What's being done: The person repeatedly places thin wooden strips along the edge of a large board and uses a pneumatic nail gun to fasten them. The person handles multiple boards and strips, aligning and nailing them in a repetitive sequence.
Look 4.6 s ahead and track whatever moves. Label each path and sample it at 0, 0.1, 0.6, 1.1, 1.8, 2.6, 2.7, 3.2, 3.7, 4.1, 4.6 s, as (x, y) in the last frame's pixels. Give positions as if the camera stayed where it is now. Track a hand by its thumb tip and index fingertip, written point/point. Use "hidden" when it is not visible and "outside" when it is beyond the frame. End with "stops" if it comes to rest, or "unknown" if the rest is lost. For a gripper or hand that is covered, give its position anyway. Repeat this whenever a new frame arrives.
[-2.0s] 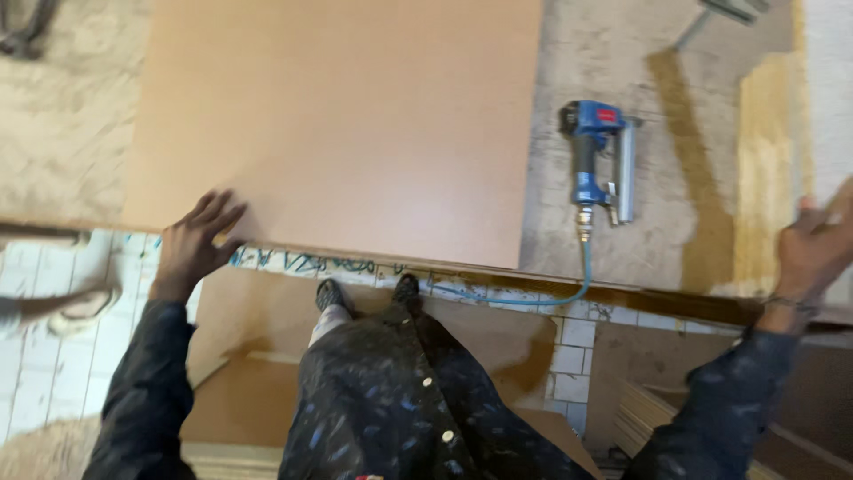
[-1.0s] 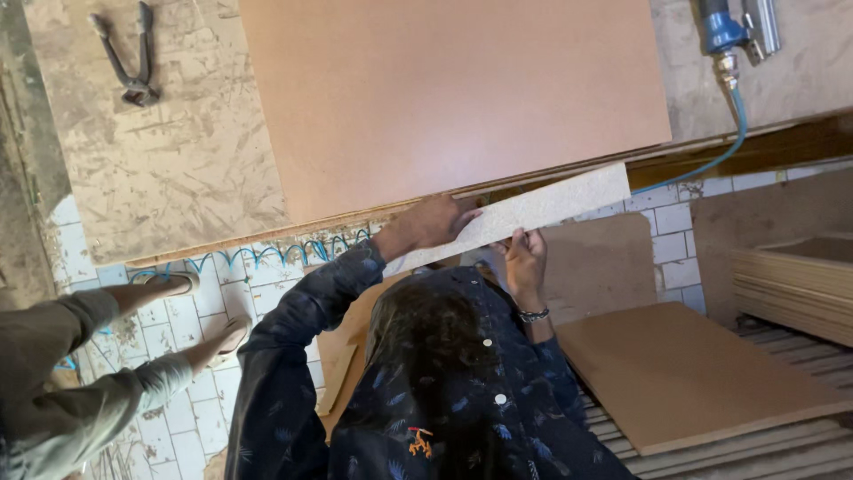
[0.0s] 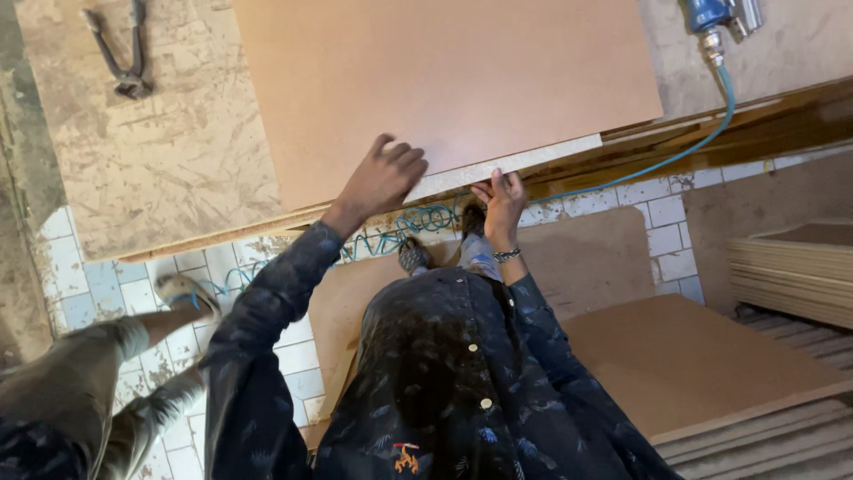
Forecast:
large brown fibreboard sheet: (446, 67) (447, 61) (462, 50) stops
blue pneumatic nail gun: (717, 12) (717, 12) (717, 12) (717, 12) (717, 12) outside outside (554, 87) (499, 101) (528, 56) outside
thin pale wooden strip: (504, 164) (499, 166) (485, 176) hidden hidden hidden hidden hidden hidden hidden hidden
left hand: (419, 179)/(422, 166) (404, 192)/(410, 163) (357, 207)/(379, 181) (345, 215)/(379, 185) (361, 213)/(368, 177) (405, 155)/(365, 142) (407, 157)/(367, 145) (420, 159)/(383, 148) (423, 162)/(387, 150) (411, 166)/(377, 146) (355, 163)/(318, 134)
right hand: (495, 161)/(493, 169) (505, 165)/(509, 164) (597, 135)/(604, 135) (594, 140)/(601, 142) (696, 81)/(691, 97) outside outside/(666, 11) (566, 86)/(596, 100) (508, 90)/(544, 110) (531, 47)/(552, 71) outside

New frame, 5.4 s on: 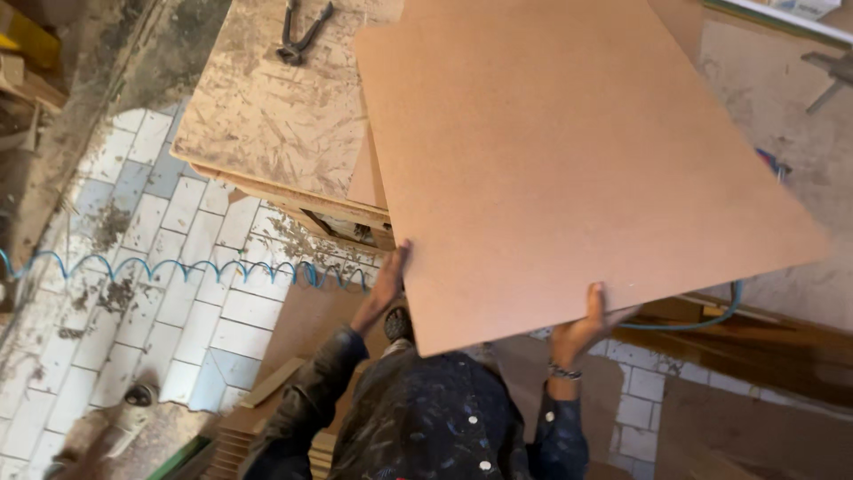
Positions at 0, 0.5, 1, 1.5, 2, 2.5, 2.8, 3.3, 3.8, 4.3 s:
large brown fibreboard sheet: (566, 153) (573, 168) (531, 113) (533, 105) (528, 127) (532, 114) (530, 109) (502, 110) stops
thin pale wooden strip: hidden hidden hidden hidden hidden hidden hidden outside outside (833, 143)
left hand: (406, 244)/(414, 243) (447, 244)/(457, 241) (337, 193)/(342, 179) (338, 191)/(343, 184) (340, 194)/(346, 189) (382, 225)/(360, 195) (378, 224)/(353, 194) (340, 225)/(325, 205) (333, 223)/(326, 204) (399, 208)/(390, 192)
right hand: (590, 289)/(605, 275) (749, 192)/(745, 180) (661, 185)/(668, 197) (670, 169)/(684, 178) (674, 171)/(689, 178) (677, 171)/(684, 175) (676, 163)/(672, 166) (697, 199)/(705, 191) outside outside

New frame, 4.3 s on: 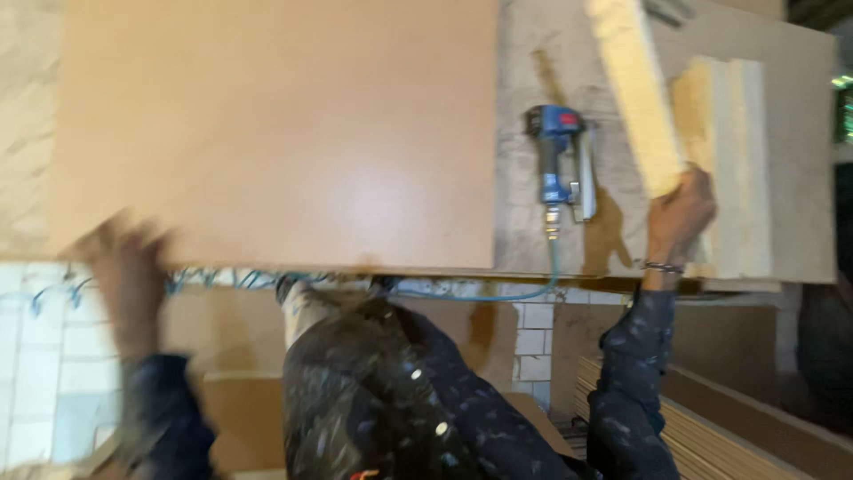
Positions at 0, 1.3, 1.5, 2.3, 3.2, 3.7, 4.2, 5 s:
large brown fibreboard sheet: (273, 107) (308, 168) (296, 172) (310, 173) (297, 163) (274, 168) (256, 168) (225, 200)
thin pale wooden strip: (637, 91) (392, 328) (391, 317) (371, 304) (358, 302) (350, 305) (350, 265) (361, 263)
left hand: (177, 230)/(158, 212) (241, 254)/(249, 234) (232, 256)/(245, 245) (184, 213)/(222, 177) (175, 261)/(126, 186) (110, 246)/(122, 200) (141, 252)/(136, 203) (163, 257)/(192, 241)
right hand: (673, 185)/(675, 171) (423, 336)/(426, 333) (425, 326)/(428, 326) (407, 311)/(406, 316) (394, 308)/(398, 306) (390, 309)/(395, 304) (360, 255)/(358, 264) (459, 265)/(469, 268)

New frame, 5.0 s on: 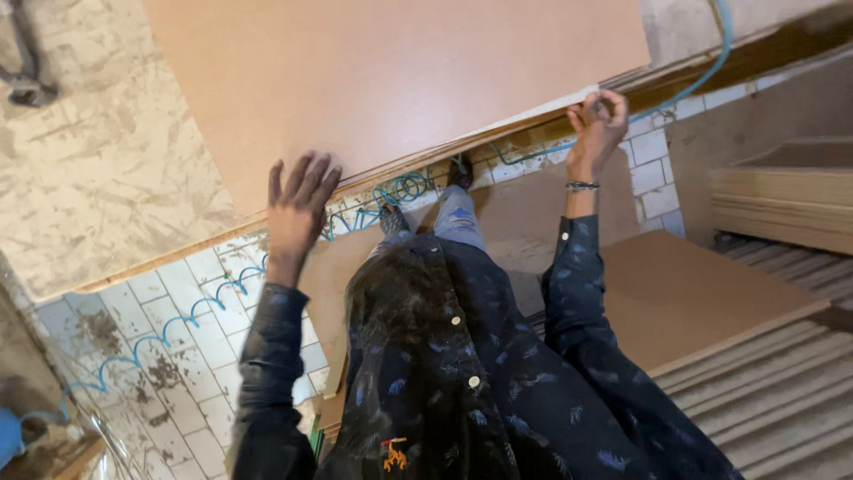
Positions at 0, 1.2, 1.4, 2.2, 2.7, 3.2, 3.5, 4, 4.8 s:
large brown fibreboard sheet: (400, 60) (376, 1) stops
thin pale wooden strip: (493, 127) (461, 149) (467, 144) hidden hidden hidden hidden hidden hidden
left hand: (316, 196)/(333, 169) (354, 209)/(339, 197) (334, 195)/(328, 178) (332, 190)/(332, 165) (325, 192)/(326, 167) (316, 209)/(323, 169) (309, 208)/(301, 176) (282, 205)/(273, 188) (355, 141)/(328, 117)
right hand: (594, 88)/(604, 88) (603, 78)/(607, 82) (601, 80)/(606, 80) (598, 81)/(606, 75) (593, 80)/(602, 75) (588, 85)/(595, 80) (566, 89)/(574, 87) (534, 105)/(541, 108) outside

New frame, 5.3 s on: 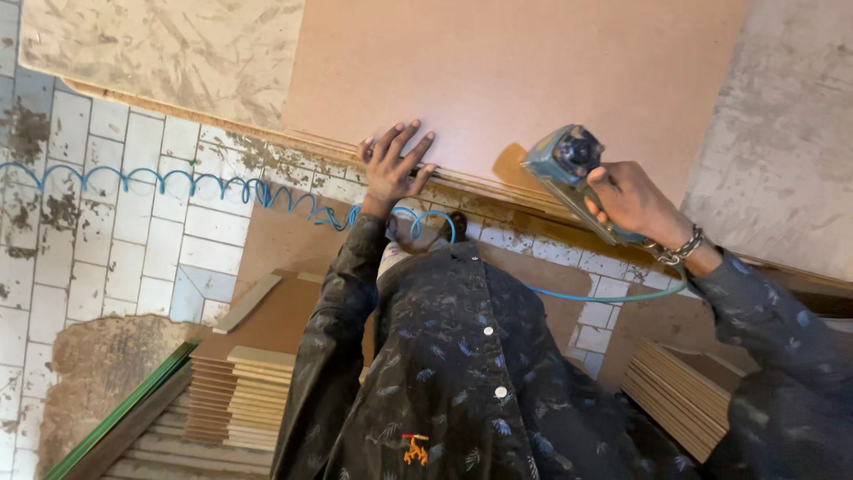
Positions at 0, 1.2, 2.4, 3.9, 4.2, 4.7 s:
large brown fibreboard sheet: (507, 73) (507, 73) (550, 111) outside stops
blue pneumatic nail gun: (582, 177) (707, 122) (805, 143) stops
left hand: (435, 160)/(429, 133) (384, 149)/(362, 87) (412, 273)/(422, 281) (273, 130)/(297, 119) (281, 133)/(305, 124) (278, 122)/(297, 120)
right hand: (588, 172)/(595, 204) (691, 121)/(703, 136) (622, 256)/(610, 242) (699, 84)/(724, 103) (705, 82)/(726, 100) (702, 76)/(716, 92)

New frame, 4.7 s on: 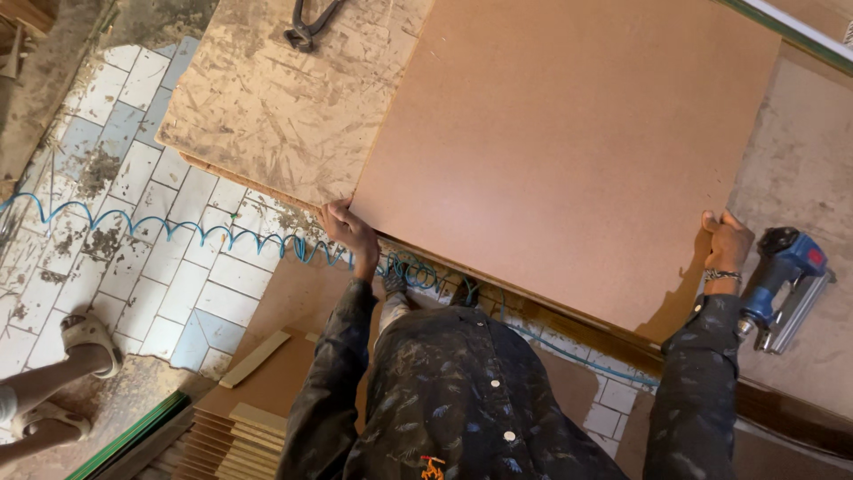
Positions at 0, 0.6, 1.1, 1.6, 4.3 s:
left hand: (336, 202)/(350, 201) (424, 110)/(386, 92) (413, 128)/(383, 90) (484, 277)/(507, 252) (474, 262)/(507, 251)
right hand: (701, 204)/(714, 219) (699, 179)/(721, 199) (703, 181)/(718, 199) (683, 130)/(717, 101) unknown

